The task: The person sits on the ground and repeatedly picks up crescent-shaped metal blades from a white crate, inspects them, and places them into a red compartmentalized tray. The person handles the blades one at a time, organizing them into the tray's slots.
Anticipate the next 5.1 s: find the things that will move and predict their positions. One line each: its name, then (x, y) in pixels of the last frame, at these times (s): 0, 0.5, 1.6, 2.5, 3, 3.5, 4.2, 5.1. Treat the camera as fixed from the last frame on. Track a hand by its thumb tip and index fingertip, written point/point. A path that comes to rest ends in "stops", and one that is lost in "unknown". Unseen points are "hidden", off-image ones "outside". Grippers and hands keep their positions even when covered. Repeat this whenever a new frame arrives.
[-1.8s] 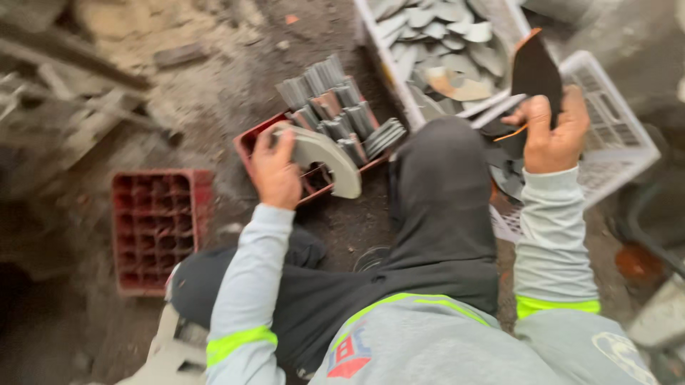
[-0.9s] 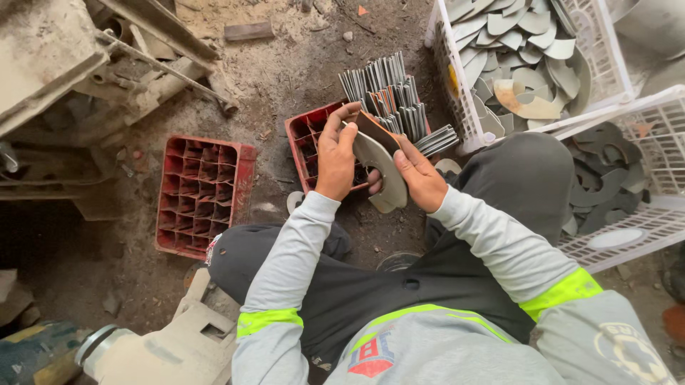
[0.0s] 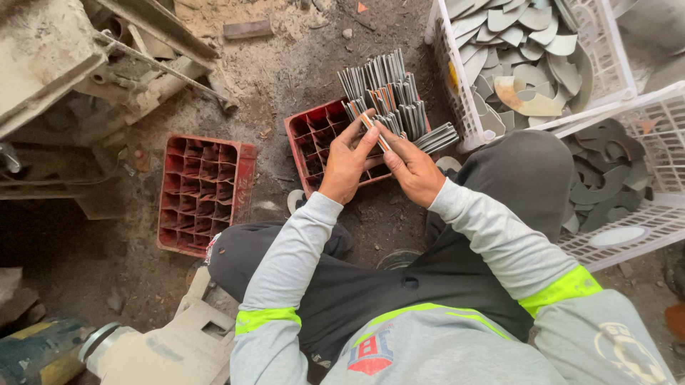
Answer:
stack of grey crescent blades: (372, 130) (360, 137) (358, 132) (373, 134) (369, 133) (374, 136) (374, 136) hidden
black and orange crescent blade: (376, 128) (363, 134) (361, 131) (376, 134) (372, 132) (377, 135) (377, 135) hidden
left hand: (374, 130)/(374, 111) (339, 116)/(347, 100) (354, 119)/(350, 95) (371, 132)/(366, 110) (373, 132)/(354, 116) (253, 100)/(248, 81) (321, 152)/(315, 128) (344, 125)/(363, 122)
right hand: (385, 154)/(378, 122) (382, 172)/(368, 137) (418, 127)/(419, 103) (403, 148)/(403, 122) (392, 150)/(390, 125) (566, 60)/(574, 57) (555, 79)/(573, 77) (364, 165)/(370, 126)

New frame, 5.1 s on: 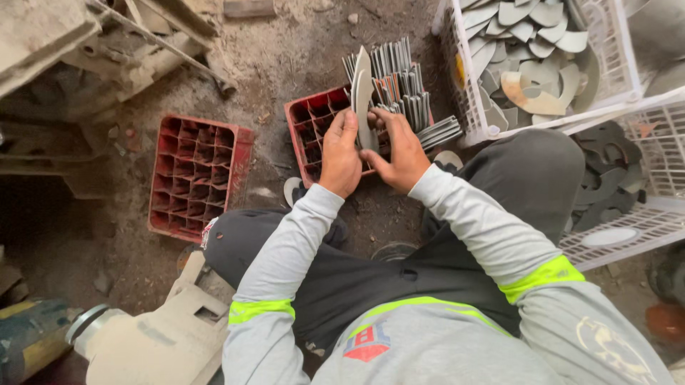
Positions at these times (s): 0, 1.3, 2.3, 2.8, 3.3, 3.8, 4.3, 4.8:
pair of grey crescent blades: (362, 96) (389, 96) (364, 119) (371, 114) (360, 117) (358, 117) (364, 117) (376, 113)
left hand: (347, 113)/(367, 110) (378, 123)/(357, 100) (352, 117)/(354, 84) (344, 109)/(351, 84) (343, 109)/(350, 81) (348, 112)/(351, 84) (342, 110)/(348, 84) (336, 105)/(344, 97)
right hand: (366, 154)/(374, 115) (396, 123)/(391, 112) (377, 149)/(377, 124) (401, 124)/(390, 119) (378, 151)/(377, 122) (374, 162)/(370, 126) (380, 156)/(373, 126) (441, 95)/(438, 97)

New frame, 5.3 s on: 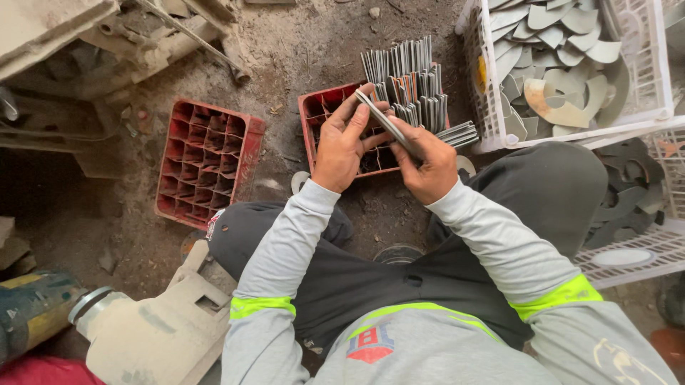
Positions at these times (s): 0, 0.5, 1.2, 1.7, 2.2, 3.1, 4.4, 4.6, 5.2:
pair of grey crescent blades: (387, 125) (381, 125) (364, 117) (357, 129) (354, 141) (360, 121) (364, 112) (367, 118) (388, 124)
black crescent blade: hidden hidden hidden (627, 195) (608, 185) (383, 101) (367, 110) (370, 117) (391, 123)
left hand: (360, 106)/(370, 87) (356, 106)/(368, 82) (326, 101)/(341, 73) (332, 107)/(332, 85) (322, 101)/(324, 100) (342, 95)/(345, 83) (363, 102)/(353, 73) (371, 105)/(360, 79) (388, 130)/(382, 102)
right hand: (398, 144)/(395, 115) (388, 155)/(386, 121) (368, 169)/(366, 131) (588, 182)/(602, 185) (589, 191)/(618, 185) (395, 120)/(387, 99) (408, 105)/(410, 67) (431, 88)/(431, 62) (414, 105)/(413, 82)

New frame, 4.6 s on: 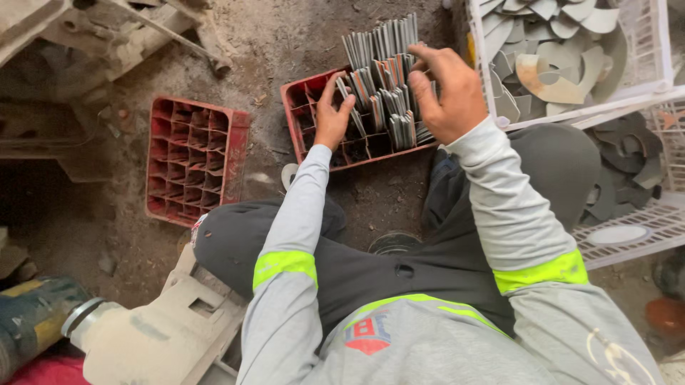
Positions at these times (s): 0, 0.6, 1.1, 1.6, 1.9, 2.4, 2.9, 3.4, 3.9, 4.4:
pair of grey crescent blades: (351, 107) (375, 110) (374, 108) (373, 111) (373, 111) (373, 111) (373, 111) (373, 111) (373, 111) hidden
black crescent blade: (354, 106) (378, 110) (378, 107) (376, 111) (376, 111) (376, 111) (376, 111) (376, 111) (376, 111) hidden
rust-stained beige crescent blade: (545, 90) (545, 90) (545, 90) (545, 90) (545, 90) (545, 90) (545, 90) (530, 72) (568, 28) (392, 53)
left hand: (356, 91)/(343, 64) (376, 115)/(369, 87) (377, 116)/(369, 88) (354, 80)/(332, 51) (181, 29)/(189, 28) (216, 102)/(211, 84) (251, 115)/(246, 90) (262, 119)/(254, 94) (284, 102)/(280, 75) (392, 144)/(393, 127)
right hand: (413, 74)/(412, 45) (397, 93)/(394, 68) (396, 107)/(395, 82) (416, 86)/(424, 45) (625, 128)/(641, 112) (586, 189)/(620, 187) (605, 172)/(638, 168) (521, 86)/(534, 66) (553, 55)/(562, 40) (395, 104)/(397, 54)

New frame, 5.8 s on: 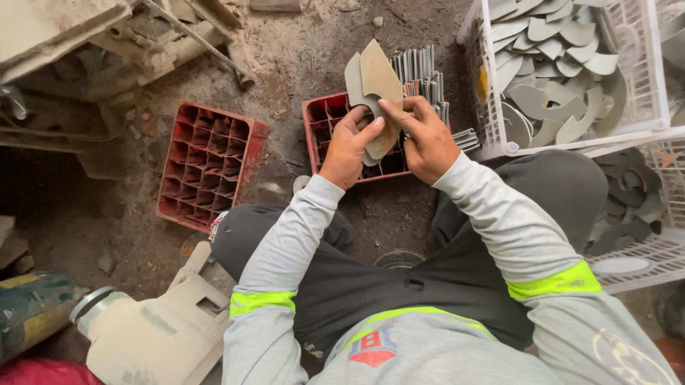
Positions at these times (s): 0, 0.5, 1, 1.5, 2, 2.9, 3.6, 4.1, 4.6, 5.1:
rust-stained beige crescent blade: (382, 86) (446, 66) (376, 102) (352, 111) (323, 121) (373, 115) (371, 137) (381, 136) (367, 122) (362, 115)
grey crescent blade: (358, 86) (374, 99) (373, 103) (352, 112) (329, 120) (371, 123) (373, 144) (378, 142) (365, 124) (361, 117)
dark grey crescent blade: hidden hidden hidden hidden hidden outside (386, 111) (385, 128) (371, 120) (367, 114)
left hand: (381, 116)/(385, 103) (384, 118)/(390, 123) (364, 104)/(358, 77) (321, 90)/(336, 68) (292, 87)/(299, 76) (343, 95)/(342, 87) (347, 103)/(356, 92) (350, 101)/(358, 88) (340, 94)/(350, 78) (333, 90)/(348, 76)
right hand: (414, 139)/(383, 105) (438, 90)/(422, 91) (384, 138)/(389, 114) (362, 158)/(348, 120) (624, 133)/(623, 136) outside (405, 132)/(401, 120) (398, 141)/(382, 117) (383, 159)/(373, 124) (373, 160)/(364, 121)

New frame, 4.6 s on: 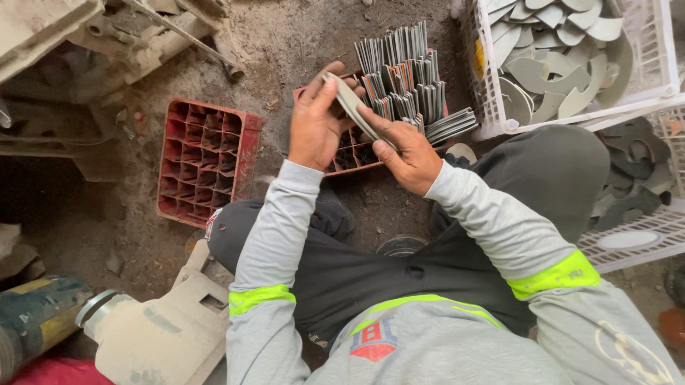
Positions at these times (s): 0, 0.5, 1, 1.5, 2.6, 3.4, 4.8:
rust-stained beige crescent blade: (356, 109) (352, 102) (361, 109) (376, 111) (385, 116) stops
grey crescent blade: (353, 111) (349, 104) (359, 111) (374, 113) (382, 117) stops
dark grey crescent blade: (360, 107) (355, 100) (364, 109) (380, 110) (388, 115) stops
grey crescent blade: hidden hidden hidden hidden hidden (528, 78) (570, 23)
left hand: (329, 80)/(339, 62) (321, 77)/(336, 61) (349, 89)/(351, 76) (366, 95)/(366, 82) (264, 78)/(262, 63) (303, 131)/(301, 108) (375, 138)/(372, 106)
right hand: (376, 146)/(364, 110) (366, 148)/(354, 107) (440, 70)/(441, 44) (403, 100)/(405, 71) (467, 49)/(471, 24) (580, 101)/(587, 89) (602, 32)/(623, 12)

